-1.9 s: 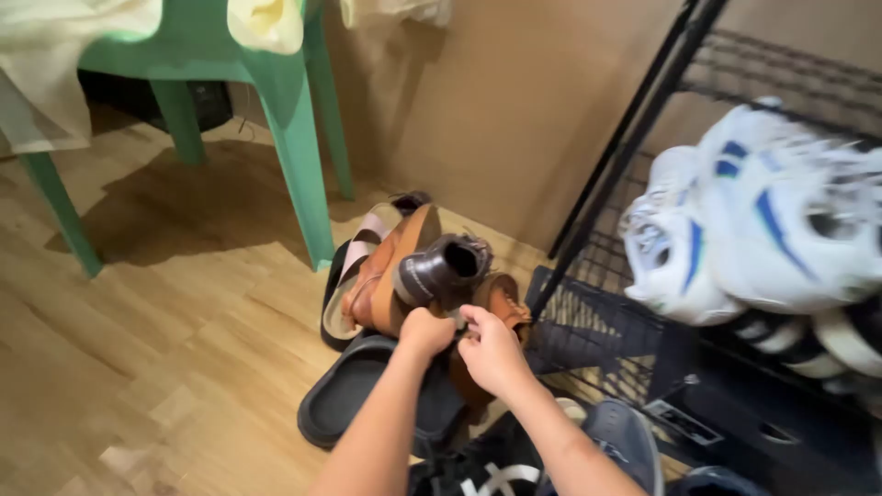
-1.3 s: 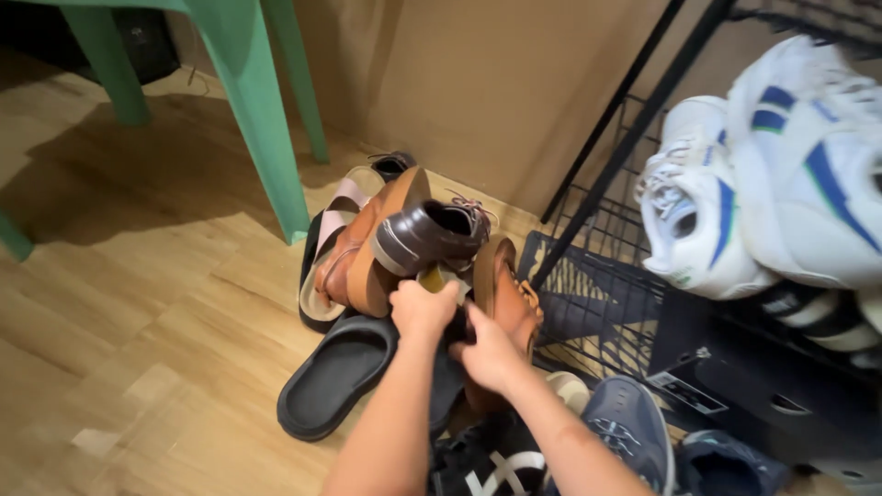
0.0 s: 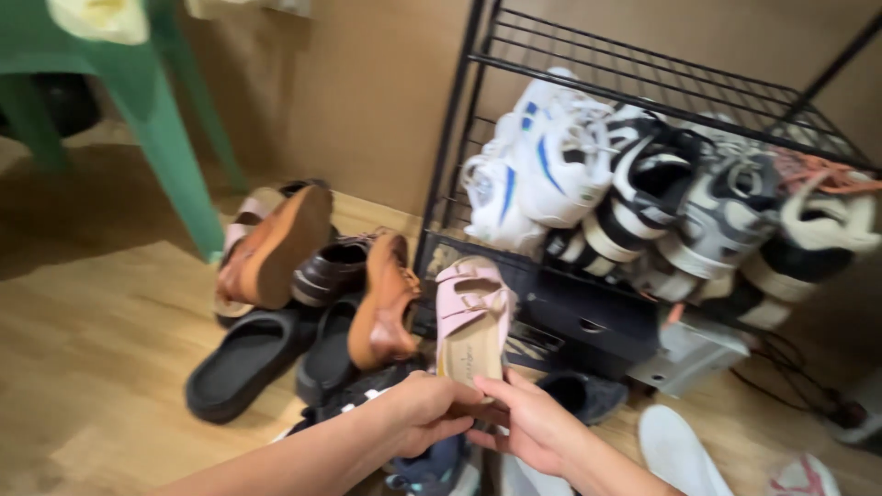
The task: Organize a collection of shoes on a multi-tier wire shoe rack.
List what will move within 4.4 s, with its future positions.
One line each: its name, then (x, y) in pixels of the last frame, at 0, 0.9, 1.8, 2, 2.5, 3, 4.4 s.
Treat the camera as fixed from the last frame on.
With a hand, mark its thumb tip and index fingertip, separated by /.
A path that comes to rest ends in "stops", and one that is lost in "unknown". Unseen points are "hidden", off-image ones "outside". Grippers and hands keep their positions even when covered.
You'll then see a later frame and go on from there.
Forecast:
pink buckle sandal: (471, 328) (560, 304) (561, 278) (566, 280) (563, 281) (573, 284) (555, 301)
left hand: (478, 393)/(484, 388) (547, 339)/(537, 333) (565, 295)/(541, 284) (566, 293)/(531, 273) (562, 292)/(519, 285) (566, 297)/(523, 286) (265, 257)/(254, 250)
right hand: (480, 379)/(472, 377) (576, 320)/(591, 282) (575, 293)/(583, 273) (574, 304)/(589, 271) (569, 305)/(584, 270) (576, 313)/(577, 282) (280, 285)/(287, 269)

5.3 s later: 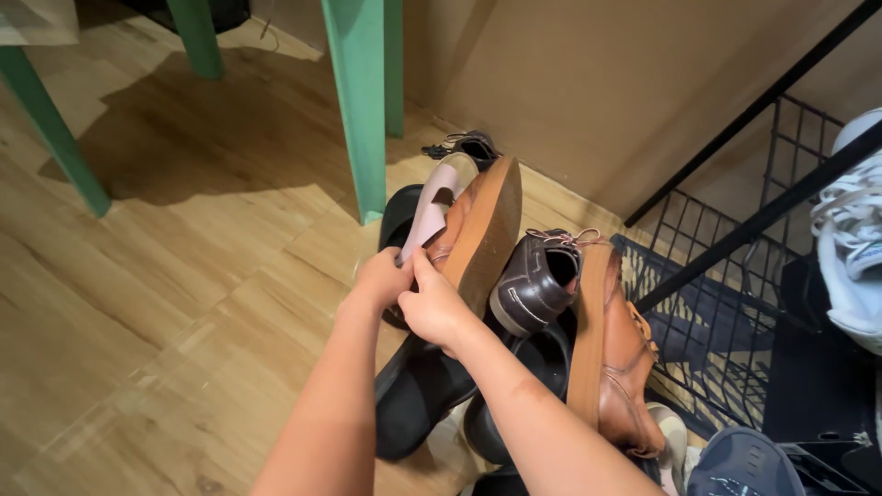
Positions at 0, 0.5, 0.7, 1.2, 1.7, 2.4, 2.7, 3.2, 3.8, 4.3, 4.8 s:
pink buckle sandal: (434, 209) (450, 211) (485, 174) (660, 283) outside outside outside outside outside outside outside
left hand: (414, 257)/(398, 249) (441, 236)/(399, 211) (469, 237)/(432, 195) (684, 315)/(610, 259) outside outside outside outside outside outside outside
right hand: (405, 298)/(414, 244) (418, 288)/(422, 240) (451, 294)/(443, 252) (707, 379)/(670, 315) outside outside outside outside outside outside outside

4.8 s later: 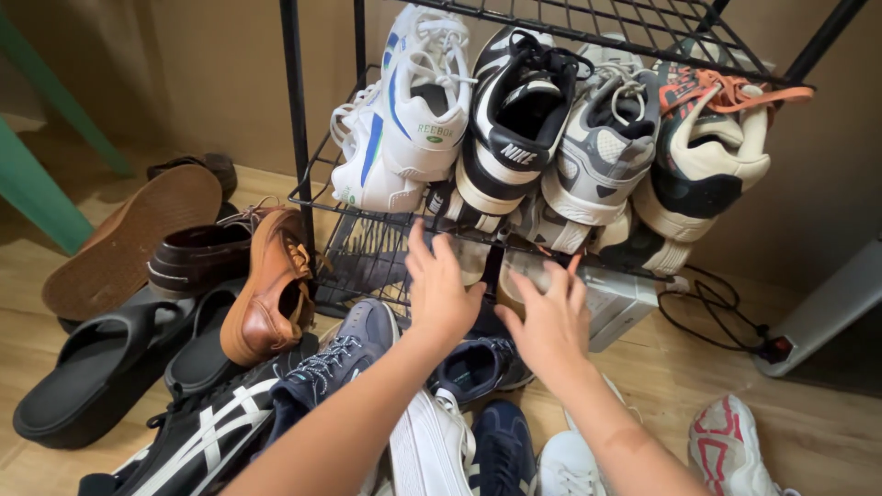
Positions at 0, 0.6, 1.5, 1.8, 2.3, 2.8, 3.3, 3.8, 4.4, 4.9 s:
pink buckle sandal: (466, 259) (469, 261) (466, 283) stops
pink buckle sandal: (526, 273) (531, 268) (538, 298) stops
black slide sandal: (103, 365) (103, 365) (103, 365) (103, 365) (124, 381) (38, 407) (206, 358) (347, 292) (375, 261) (367, 251)
left hand: (481, 290)/(446, 240) (490, 285)/(444, 245) (102, 348)/(59, 302) (71, 393)/(53, 352) (107, 390)/(99, 354) (20, 343)/(26, 329) (189, 293)/(202, 270) (322, 257)/(322, 248) (369, 240)/(343, 248) (373, 263)/(344, 228)
right hand: (499, 313)/(511, 275) (486, 301)/(485, 266) (119, 366)/(127, 330) (86, 423)/(101, 385) (57, 467)/(104, 403) (9, 425)/(64, 374) (172, 377)/(226, 328) (323, 352)/(332, 305) (352, 284)/(365, 258) (372, 272)/(398, 246)

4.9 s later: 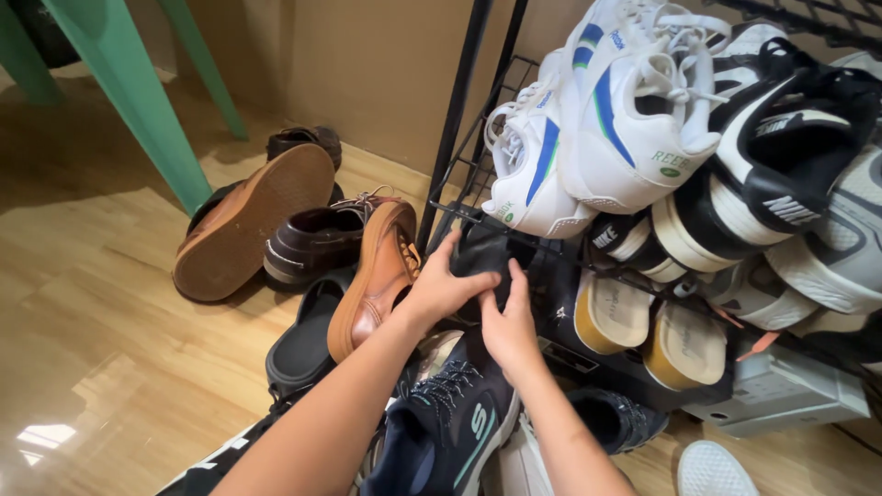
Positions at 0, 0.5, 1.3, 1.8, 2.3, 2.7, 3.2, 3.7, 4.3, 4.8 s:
black slide sandal: (482, 262) (482, 257) (524, 276) (531, 277) (518, 282) (498, 294) stops
black slide sandal: (305, 338) (305, 338) (305, 338) (305, 338) (305, 338) (305, 338) (305, 338) (301, 351) (254, 350) (227, 367)
left hand: (494, 279)/(458, 231) (484, 275)/(463, 261) (514, 283)/(505, 269) (525, 303)/(494, 288) (495, 309)/(483, 285) (418, 303)/(416, 277) (249, 350)/(251, 319) (277, 372)/(268, 357) (245, 334)/(238, 323) (275, 311)/(255, 283)
right hand: (487, 287)/(517, 262) (474, 304)/(496, 269) (510, 317)/(540, 280) (517, 332)/(531, 296) (513, 339)/(528, 300) (425, 311)/(440, 272) (231, 363)/(253, 335) (238, 408)/(298, 372) (220, 387)/(266, 349) (121, 451)/(230, 366)

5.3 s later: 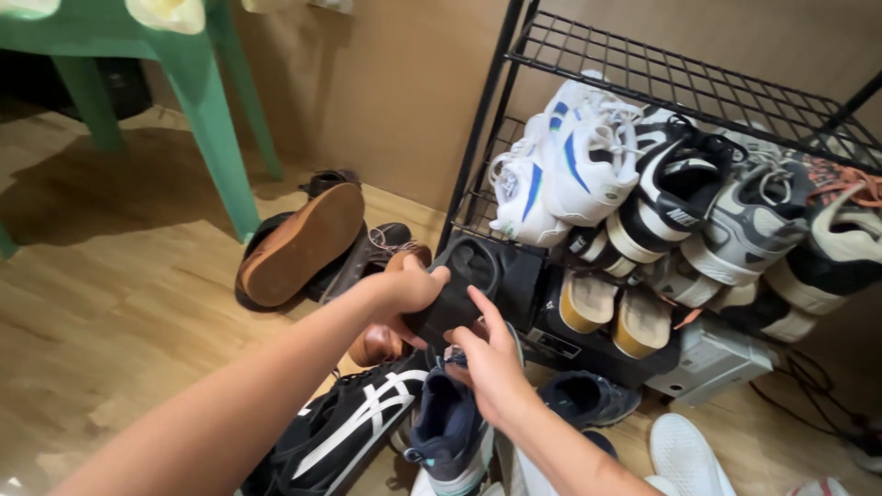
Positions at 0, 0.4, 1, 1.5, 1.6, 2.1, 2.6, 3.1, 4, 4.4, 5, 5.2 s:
black slide sandal: (452, 289) (474, 284) (475, 261) (470, 264) (466, 261) (471, 260) (463, 255) (462, 272) stops
tan leather lace-up shoe: (389, 320) (389, 320) (389, 320) (389, 320) (389, 320) (389, 320) (389, 320) (386, 298) (343, 282) (307, 199) outside outside
left hand: (448, 270)/(421, 272) (450, 287)/(451, 290) (456, 254)/(472, 273) (468, 273)/(451, 274) (468, 272)/(443, 266) (486, 284)/(447, 251) (473, 281)/(439, 245) (406, 311)/(376, 267) (367, 261)/(318, 256) (326, 186)/(313, 203) (569, 10)/(479, 14) (743, 30)/(632, 14)
right hand: (455, 333)/(471, 293) (478, 321)/(489, 286) (472, 293)/(479, 265) (463, 315)/(476, 284) (461, 318)/(470, 290) (465, 310)/(477, 290) (463, 301)/(476, 277) (395, 314)/(408, 293) (334, 307)/(356, 268) (314, 238)/(329, 199) (544, 110)/outside (727, 111)/(881, 9)

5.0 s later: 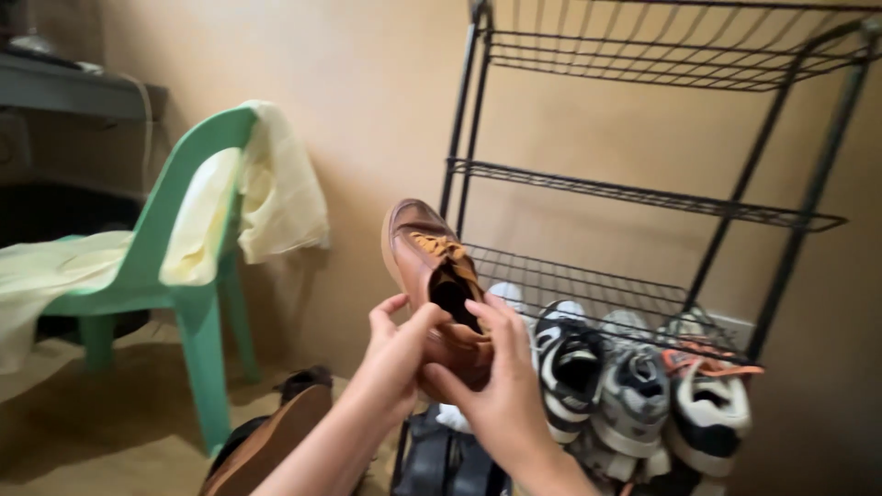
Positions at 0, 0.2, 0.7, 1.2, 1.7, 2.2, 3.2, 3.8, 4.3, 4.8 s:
tan leather lace-up shoe: (438, 289) (555, 285) (758, 323) (774, 311) (757, 320) (768, 306) hidden hidden hidden hidden
tan leather lace-up shoe: (271, 444) (271, 444) (271, 444) (271, 444) (271, 444) (271, 444) (271, 444) (274, 479) (286, 490) (294, 444)
left hand: (442, 314)/(406, 297) (538, 312)/(495, 289) (680, 293)/(687, 308) (713, 289)/(679, 292) (715, 289)/(683, 296) (704, 306)/(656, 285) (290, 392)/(276, 376) (226, 495)/(208, 483) outside (298, 437)/(300, 430)
right hand: (432, 371)/(474, 298) (531, 362)/(579, 316) (744, 356)/(766, 317) (766, 360)/(800, 312) (757, 354)/(783, 319) (734, 314)/(772, 283) (301, 410)/(323, 382) outside/(241, 488) outside (251, 475)/(307, 419)

